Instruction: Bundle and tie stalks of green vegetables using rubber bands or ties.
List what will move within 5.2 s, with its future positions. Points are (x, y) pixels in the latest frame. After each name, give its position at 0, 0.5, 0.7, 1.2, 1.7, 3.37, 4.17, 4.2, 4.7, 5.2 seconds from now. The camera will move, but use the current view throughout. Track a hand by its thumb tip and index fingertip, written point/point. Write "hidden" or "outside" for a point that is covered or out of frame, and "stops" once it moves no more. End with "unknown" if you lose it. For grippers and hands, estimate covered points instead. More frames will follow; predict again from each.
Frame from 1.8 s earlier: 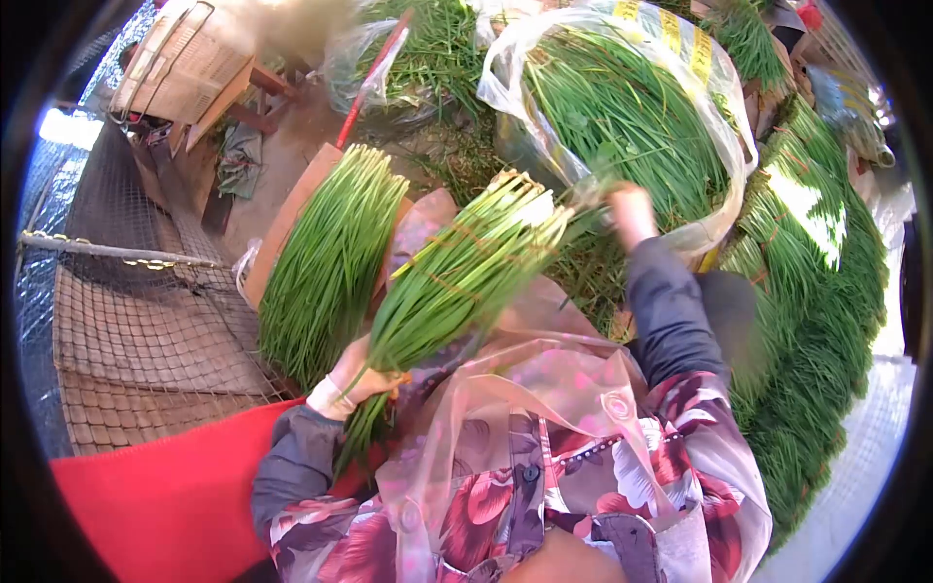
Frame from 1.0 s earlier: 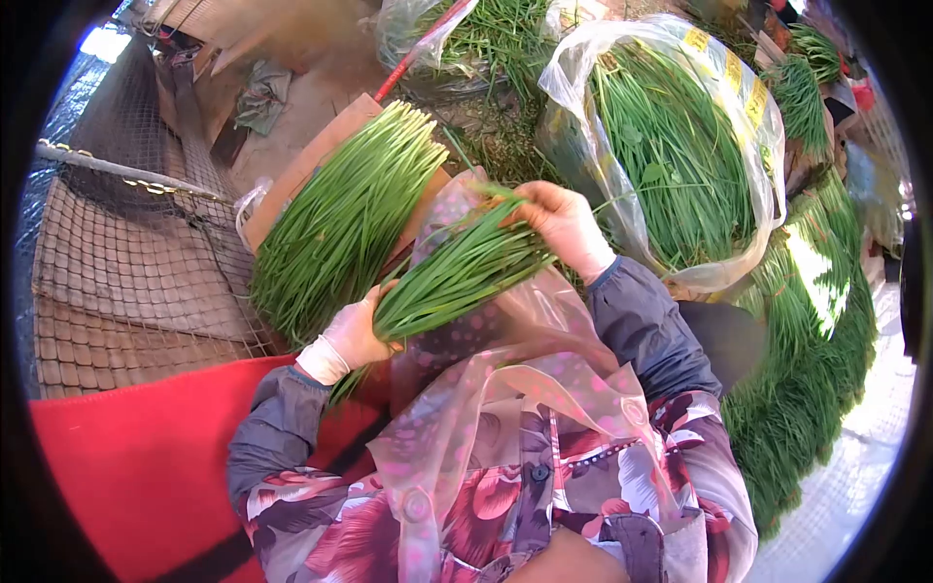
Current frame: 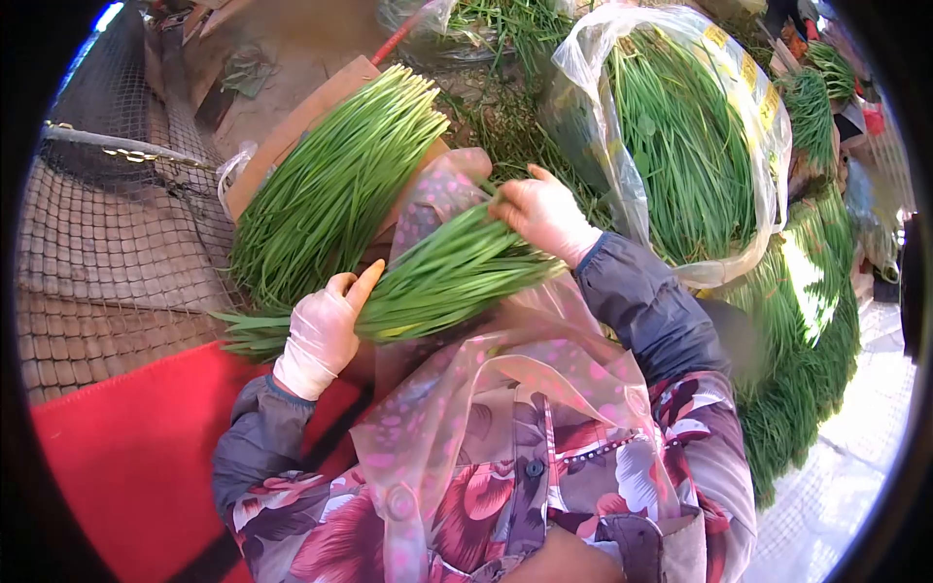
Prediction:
handful of green chives: (437, 281) (445, 274) (451, 275) (433, 261) (489, 233) (438, 248) (466, 203) (474, 201) (481, 222) (477, 251)
left hand: (344, 313)/(381, 261) (351, 313)/(363, 261) (347, 316)/(374, 272) (364, 341)/(356, 289) (441, 352)/(449, 326) (399, 339)/(408, 309) (425, 321)/(435, 303) (427, 322)/(438, 303) (424, 345)/(434, 312) (414, 349)/(425, 323)
right hand: (493, 215)/(501, 208) (606, 224)/(612, 221) (585, 186)/(579, 147) (609, 229)/(609, 225) (664, 182)/(655, 175) (644, 246)/(650, 237) (604, 217)/(597, 196) (598, 214)/(598, 189) (597, 197)/(597, 149) (561, 217)/(561, 194)

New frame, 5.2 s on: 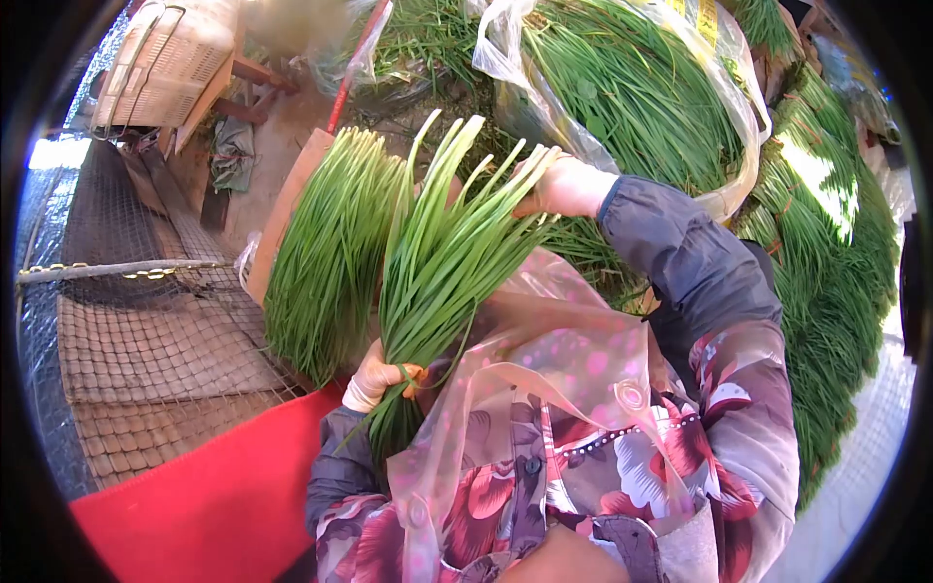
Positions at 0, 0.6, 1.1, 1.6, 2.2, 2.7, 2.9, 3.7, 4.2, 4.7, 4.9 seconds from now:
handful of green chives: (445, 270) (410, 280) (430, 281) (446, 290) (432, 256) (435, 254) (437, 254) (435, 252) (427, 244) (394, 233) (417, 229)
left hand: (414, 371)/(422, 346) (376, 395)/(389, 374) (389, 399)/(406, 371) (396, 405)/(410, 379) (406, 383)/(421, 363) (423, 371)/(430, 351) (427, 372)/(434, 346) (430, 350)/(435, 331) (425, 343)/(431, 326) (402, 342)/(406, 324) (428, 343)/(426, 319)
right hand: (514, 211)/(508, 189) (524, 137)/(516, 113) (515, 150)/(502, 130) (533, 137)/(534, 137) (515, 197)/(507, 186) (555, 158)/(523, 182) (517, 200)/(517, 214) (537, 302)/(532, 302) (527, 299)/(532, 305) (574, 211)/(576, 157) (483, 266)/(476, 256)

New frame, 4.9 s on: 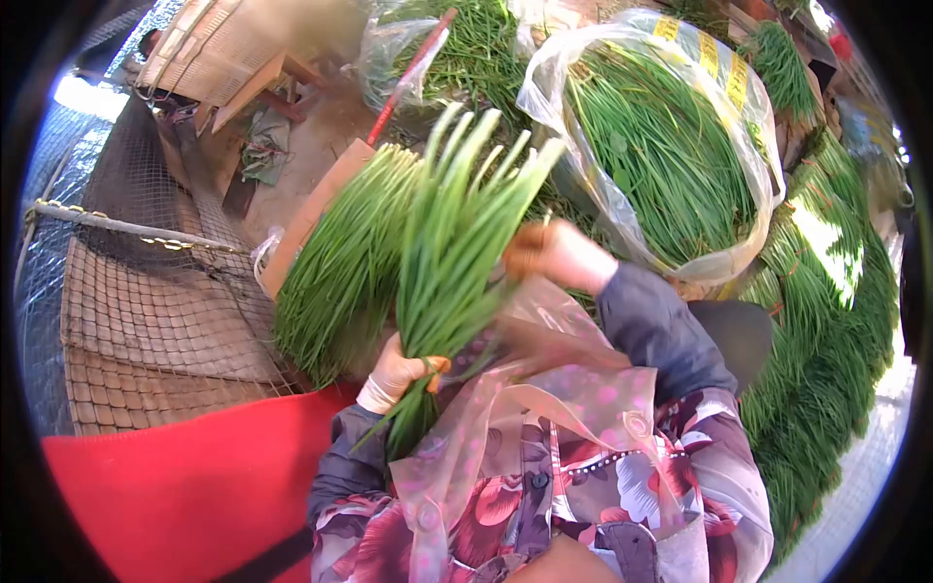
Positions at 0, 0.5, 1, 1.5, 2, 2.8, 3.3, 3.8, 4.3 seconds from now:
handful of green chives: (455, 255) (529, 231) (527, 226) (522, 241) (467, 252) (537, 263) (568, 161) (600, 205) (519, 287)
left hand: (448, 362)/(449, 340) (486, 329)/(450, 268) (541, 350)/(543, 304) (491, 333)/(475, 295) (440, 344)/(424, 305) (451, 356)/(451, 319) (574, 287)/(582, 259) (479, 221)/(512, 165) (466, 217)/(470, 191)
right hand: (513, 298)/(507, 289) (607, 243)/(512, 225) (554, 264)/(518, 236) (545, 200)/(551, 195) (620, 229)/(618, 210) (587, 150)/(585, 157) (659, 193)/(590, 147) (569, 199)/(556, 172) (470, 247)/(484, 174)

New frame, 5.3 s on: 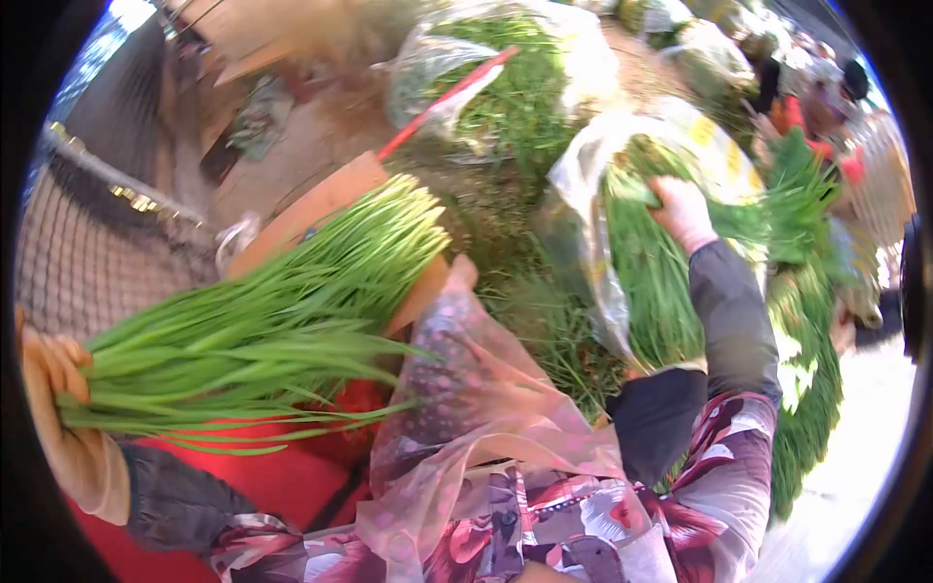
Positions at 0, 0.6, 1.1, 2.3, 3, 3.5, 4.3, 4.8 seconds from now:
handful of green chives: (219, 372) (349, 232) hidden hidden hidden hidden hidden hidden
large bundle of green chives: (350, 262) (350, 262) (350, 262) (338, 274) (338, 265) (340, 290) (339, 306) (343, 302)
small bunch of green chives: (758, 216) (678, 244) stops
red tie: hidden hidden hidden (409, 245) (395, 267) (386, 283) (388, 277) (398, 291)
left hand: (35, 336)/(46, 300) (429, 219)/(412, 171) (387, 224)/(365, 206) (377, 285)/(348, 221) (365, 213)/(363, 202) (359, 229)/(355, 219) (367, 254)/(369, 252) (368, 249)/(363, 249)
right hand: (656, 227)/(655, 208) (524, 227)/(526, 169) (452, 212)/(445, 212) (402, 260)/(410, 260) (375, 258)/(379, 252) (394, 282)/(392, 274) stops

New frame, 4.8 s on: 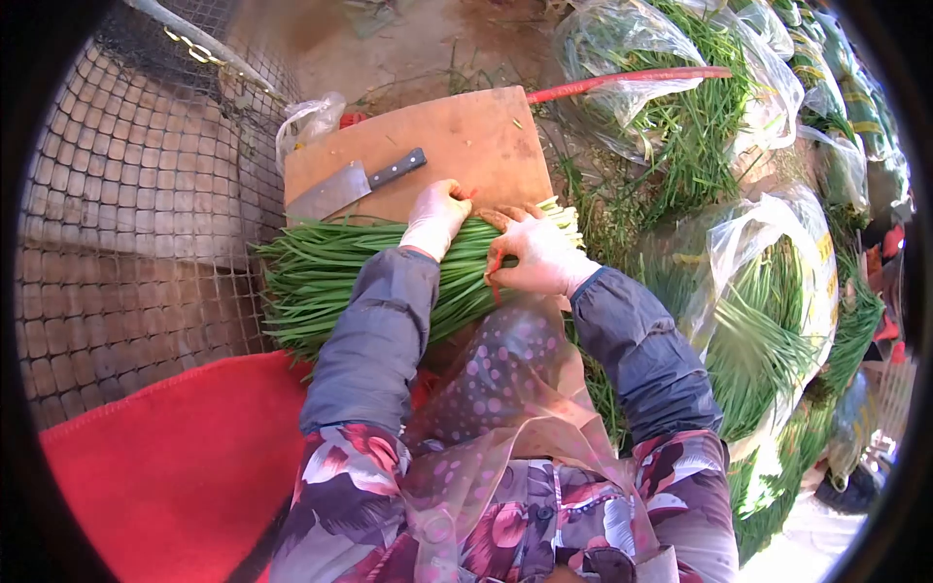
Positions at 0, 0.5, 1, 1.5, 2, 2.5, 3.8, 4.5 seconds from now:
large bundle of green chives: (423, 274) (416, 275) (395, 275) (391, 276) (397, 270) (413, 267) (428, 74) (490, 265)
red tie: (493, 280) (467, 299) (483, 273) (484, 276) (484, 273) hidden hidden (421, 288)
left hand: (466, 207)/(458, 203) (472, 206)/(467, 205) (466, 213)/(469, 207) (467, 222)/(470, 216) (462, 218)/(461, 216) (489, 267)/(483, 263) (453, 256)/(452, 221) (344, 339)/(297, 257)
right hand: (496, 280)/(497, 266) (466, 308)/(479, 306) (461, 243)/(461, 247) (460, 246)/(461, 251) (466, 257)/(481, 218) (494, 288)/(479, 200) (443, 300)/(455, 210) (494, 315)/(483, 324)

